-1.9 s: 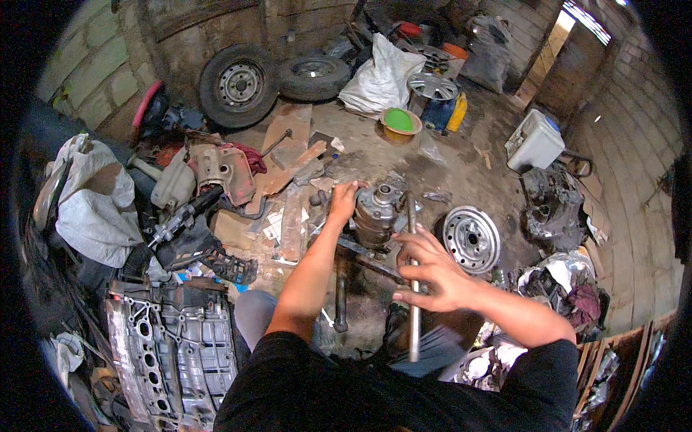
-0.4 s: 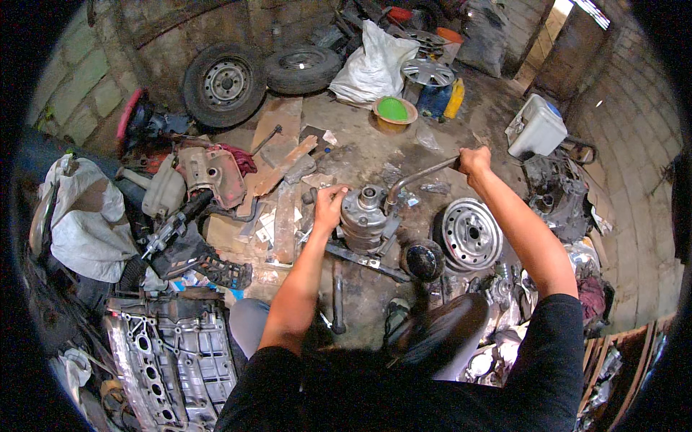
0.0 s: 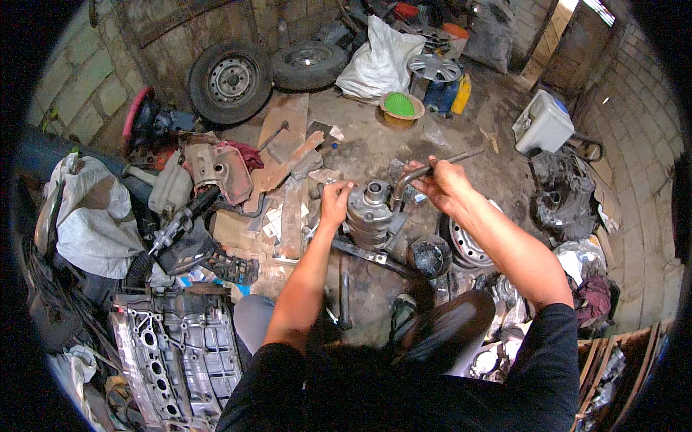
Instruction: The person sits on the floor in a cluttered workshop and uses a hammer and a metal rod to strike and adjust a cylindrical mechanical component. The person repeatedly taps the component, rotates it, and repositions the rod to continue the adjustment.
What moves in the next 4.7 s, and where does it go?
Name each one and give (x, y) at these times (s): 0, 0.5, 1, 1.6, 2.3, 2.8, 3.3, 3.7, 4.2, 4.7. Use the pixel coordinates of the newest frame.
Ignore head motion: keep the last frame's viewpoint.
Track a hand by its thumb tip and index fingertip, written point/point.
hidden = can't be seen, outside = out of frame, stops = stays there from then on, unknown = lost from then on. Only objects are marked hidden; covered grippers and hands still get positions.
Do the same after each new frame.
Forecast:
L-shaped steel socket wrench bar: (429, 168) (387, 156) (320, 198) (454, 271) (417, 161) (351, 164) (315, 203) (411, 294) (451, 189) (384, 163)
right hand: (435, 160)/(430, 157) (374, 151)/(378, 153) (348, 202)/(330, 190) (441, 267)/(435, 245) (437, 152)/(437, 153) (354, 158)/(322, 152) (338, 209)/(324, 202) (403, 301)/(407, 288) (475, 190)/(468, 166) (369, 155)/(356, 139)

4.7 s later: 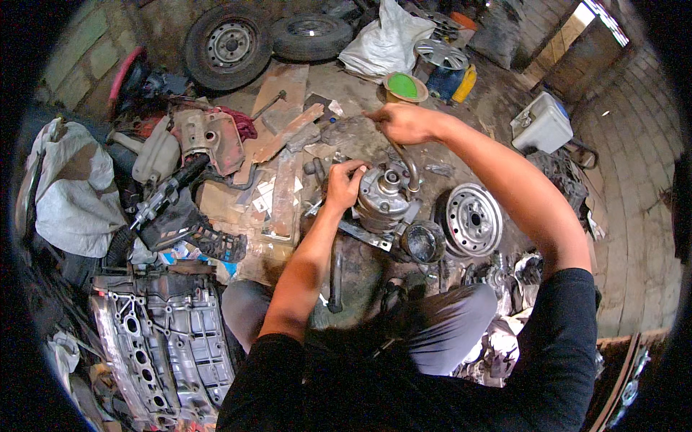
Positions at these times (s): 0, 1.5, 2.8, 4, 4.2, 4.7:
L-shaped steel socket wrench bar: (396, 144) (455, 172) (467, 254) (370, 257) (462, 259) (432, 157)
right hand: (382, 133)/(368, 116) (469, 157)/(460, 177) (461, 263)/(457, 225) (377, 264)/(369, 253) (439, 290)/(455, 277) (426, 136)/(434, 155)

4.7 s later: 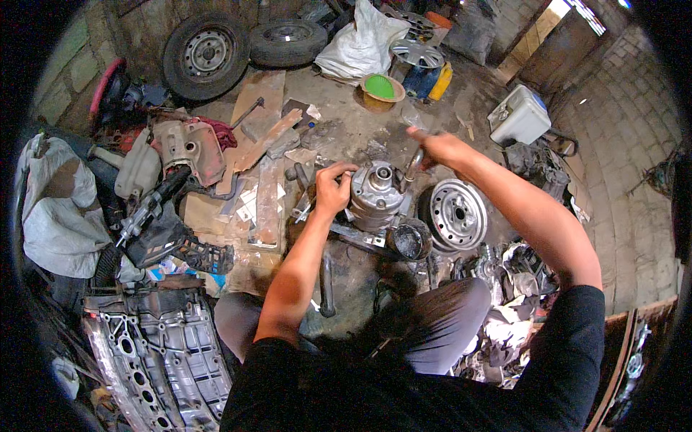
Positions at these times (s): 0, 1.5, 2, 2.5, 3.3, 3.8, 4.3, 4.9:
L-shaped steel socket wrench bar: (418, 154) (345, 169) (460, 187) (359, 219) (357, 176) (441, 174) (440, 250) (377, 202)
cylindrical metal compressor: (376, 194) (373, 203) (384, 199) (374, 204) (376, 203) (391, 205) (384, 214) (387, 210)
left hand: (350, 174)/(356, 169) (348, 176)/(350, 170) (356, 176)/(364, 171) (348, 177)/(354, 174) (346, 180)/(351, 175) (363, 186)/(369, 182) (355, 189)/(365, 185) (355, 186)/(360, 181)
right hand: (412, 134)/(420, 153) (358, 179)/(342, 169) (478, 213)/(472, 202) (412, 180)/(384, 186) (409, 179)/(398, 175) (460, 186)/(460, 180) (447, 220)/(425, 232) (424, 192)/(394, 187)

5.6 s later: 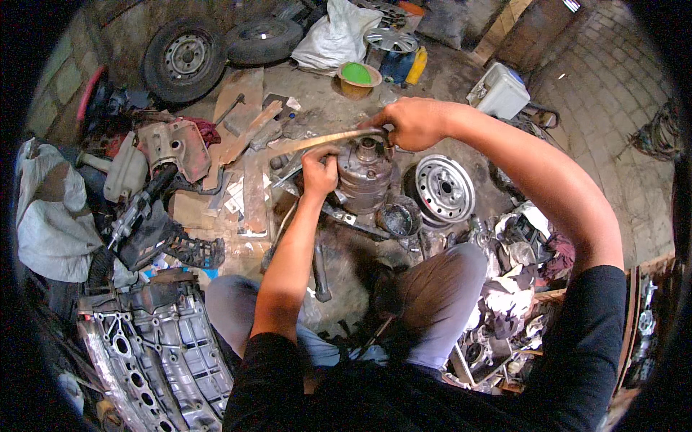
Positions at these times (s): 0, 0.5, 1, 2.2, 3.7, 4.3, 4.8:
L-shaped steel socket wrench bar: (351, 134) (419, 152) (405, 222) (442, 141) (444, 184) stops
cylindrical metal compressor: (364, 173) (373, 180) (369, 188) (377, 191) (385, 200) stops
left hand: (331, 158)/(337, 153) (339, 163)/(344, 158) (336, 167)/(342, 161) (369, 180)/(369, 165) (384, 175)/(379, 161) (390, 177)/(393, 164) (382, 175)/(384, 160)
right hand: (404, 140)/(374, 136) (440, 153)/(435, 151) (367, 166)/(365, 158) (384, 150)/(392, 140) (445, 119)/(441, 133) (441, 120)/(436, 130) (440, 120)/(437, 137)

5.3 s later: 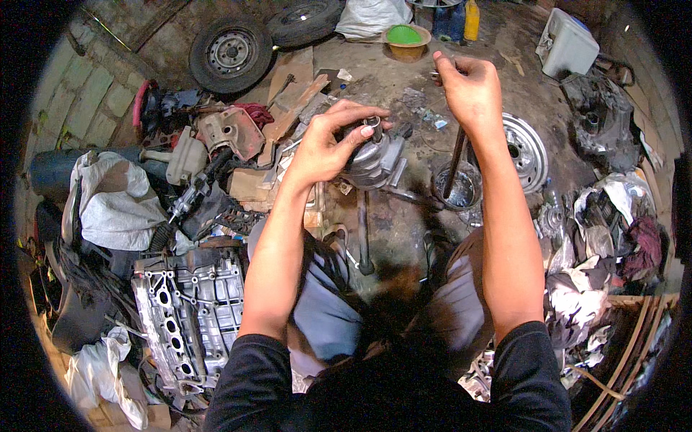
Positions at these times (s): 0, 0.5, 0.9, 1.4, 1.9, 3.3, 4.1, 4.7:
L-shaped steel socket wrench bar: (461, 136) (459, 137) (460, 137) (459, 138) (459, 139) (460, 141) (462, 141) (446, 151)
right hand: (436, 54)/(446, 77) (435, 56)/(444, 77) (437, 55)/(446, 80) (436, 56)/(447, 79) (434, 58)/(446, 80) (433, 61)/(442, 79) (434, 62)/(445, 84) (404, 94)/(414, 93)

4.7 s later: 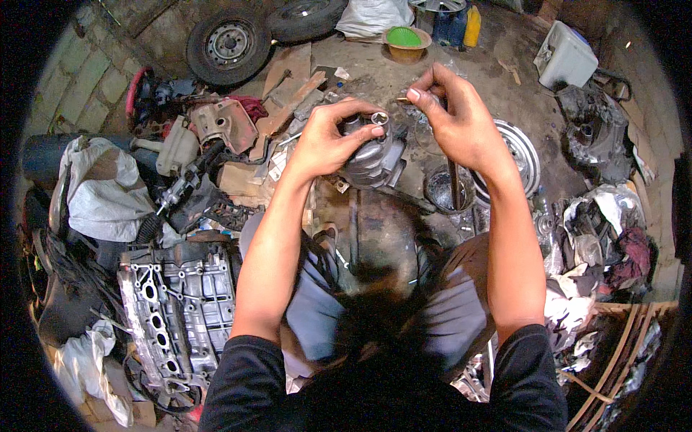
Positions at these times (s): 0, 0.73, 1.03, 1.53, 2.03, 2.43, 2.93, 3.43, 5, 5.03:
L-shaped steel socket wrench bar: (450, 153) (448, 125) (468, 141) (475, 152) (480, 141) (484, 110) (428, 78) (347, 74) (304, 189) (305, 191)
left hand: (381, 133)/(378, 113) (393, 135)/(391, 113) (392, 128)/(385, 112) (390, 122)/(392, 111) (403, 125)/(397, 104) (402, 128)/(395, 110) (407, 141)/(401, 125) (391, 132)/(388, 120) (355, 128)/(362, 104) (355, 127)/(361, 105)
right hand: (413, 94)/(421, 93) (387, 109)/(403, 102) (383, 122)/(391, 94) (371, 119)/(392, 74) (524, 216)/(530, 200) (531, 142)/(537, 126) (398, 50)/(412, 45) (343, 77)/(352, 73) (367, 146)/(342, 136) (369, 146)/(344, 134)

